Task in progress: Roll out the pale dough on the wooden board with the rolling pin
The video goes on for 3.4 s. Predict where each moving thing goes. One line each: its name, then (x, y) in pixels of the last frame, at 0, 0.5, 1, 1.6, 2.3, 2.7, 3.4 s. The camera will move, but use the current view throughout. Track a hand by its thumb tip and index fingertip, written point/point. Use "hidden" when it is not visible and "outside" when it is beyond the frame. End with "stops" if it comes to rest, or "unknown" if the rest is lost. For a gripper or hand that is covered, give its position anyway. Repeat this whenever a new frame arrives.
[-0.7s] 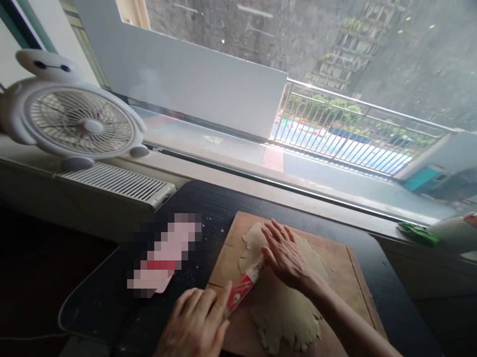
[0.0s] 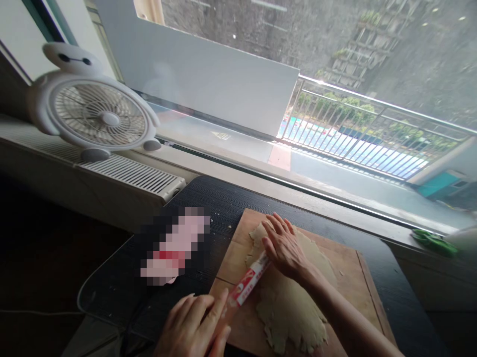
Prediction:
wooden rolling pin with red and white label: (242, 289) (237, 295) (218, 284) (218, 287) (275, 343) (270, 298) (290, 282)
left hand: (220, 322)/(229, 289) (215, 330)/(226, 296) (205, 317)/(209, 286) (201, 324)/(208, 289) (251, 341)/(272, 320) (238, 310)/(254, 288) (274, 242)/(272, 239)
right hand: (265, 238)/(262, 222) (267, 244)/(263, 228) (238, 222)/(237, 213) (234, 220)/(232, 210) (306, 286)/(299, 276) (296, 305)/(291, 279) (319, 282)/(313, 282)

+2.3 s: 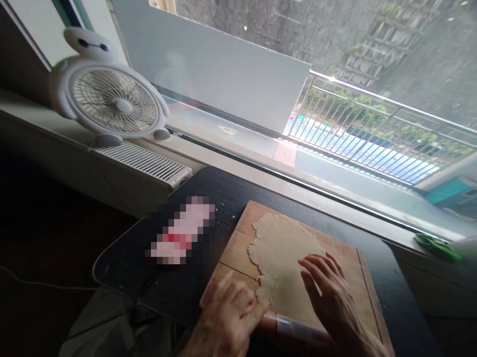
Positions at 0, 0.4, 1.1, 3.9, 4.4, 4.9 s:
wooden rolling pin with red and white label: (272, 323) (269, 284) (289, 272) (302, 265) (318, 294) (303, 275)
left hand: (249, 320)/(270, 303) (238, 292)/(255, 273) (276, 233)/(273, 231) (295, 232)/(293, 227) unknown
right hand: (305, 276)/(298, 266) (293, 293)/(290, 269) (317, 273)/(312, 273) (335, 322)/(330, 310) (342, 328)/(330, 314) (336, 330)/(329, 314)

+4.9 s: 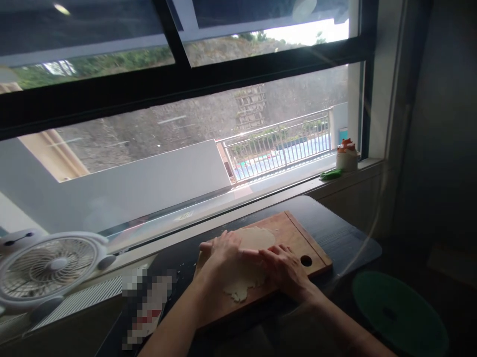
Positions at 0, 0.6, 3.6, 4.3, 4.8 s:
wooden rolling pin with red and white label: (246, 254) (250, 247) (245, 255) (247, 251) (234, 264)
left hand: (239, 251)/(237, 246) (249, 230)/(244, 226) (241, 246)/(239, 240) unknown
right hand: (266, 262)/(261, 258) (269, 255)/(264, 249) (267, 262)/(262, 255) (268, 257)/(265, 253) (266, 264)/(261, 257)

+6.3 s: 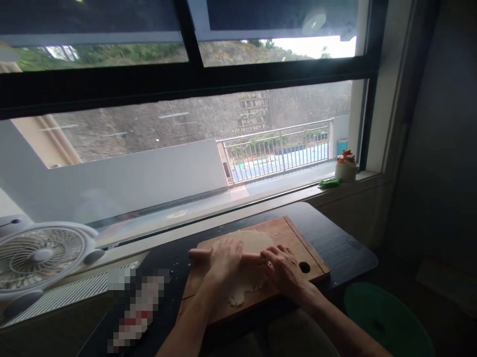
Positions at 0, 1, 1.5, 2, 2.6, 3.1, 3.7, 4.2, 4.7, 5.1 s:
wooden rolling pin with red and white label: (238, 257) (243, 253) (242, 256) (241, 246) (244, 254) (241, 243) (243, 251) (242, 244) (243, 249) (242, 244)
left hand: (240, 245)/(238, 243) (235, 251)/(238, 252) (229, 250)/(231, 246) (230, 235)/(227, 236) (230, 248)/(230, 249) (228, 234)/(225, 234) (230, 243)/(228, 245) (229, 235)/(226, 238) (231, 243)/(228, 246) (228, 234)/(225, 236)
right hand: (265, 261)/(262, 259) (250, 236)/(253, 242) (252, 237)/(255, 238) (251, 230)/(254, 231) (255, 239)/(257, 237) (251, 226)/(254, 227) (255, 234)/(257, 238) (250, 228)/(254, 223) (254, 233)/(258, 236) (251, 226)/(254, 223)

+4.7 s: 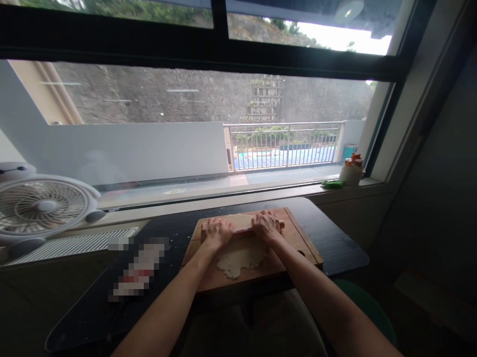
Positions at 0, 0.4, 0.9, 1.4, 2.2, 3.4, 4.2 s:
left hand: (231, 223)/(228, 226) (229, 215)/(225, 217) (231, 222)/(228, 225) (229, 215)/(225, 218) (232, 224)/(228, 227) (231, 222)/(229, 226) (232, 224)/(229, 223)
right hand: (255, 218)/(258, 222) (252, 212)/(255, 210) (256, 217)/(258, 219) (253, 211)/(256, 212) (256, 219)/(259, 221) stops

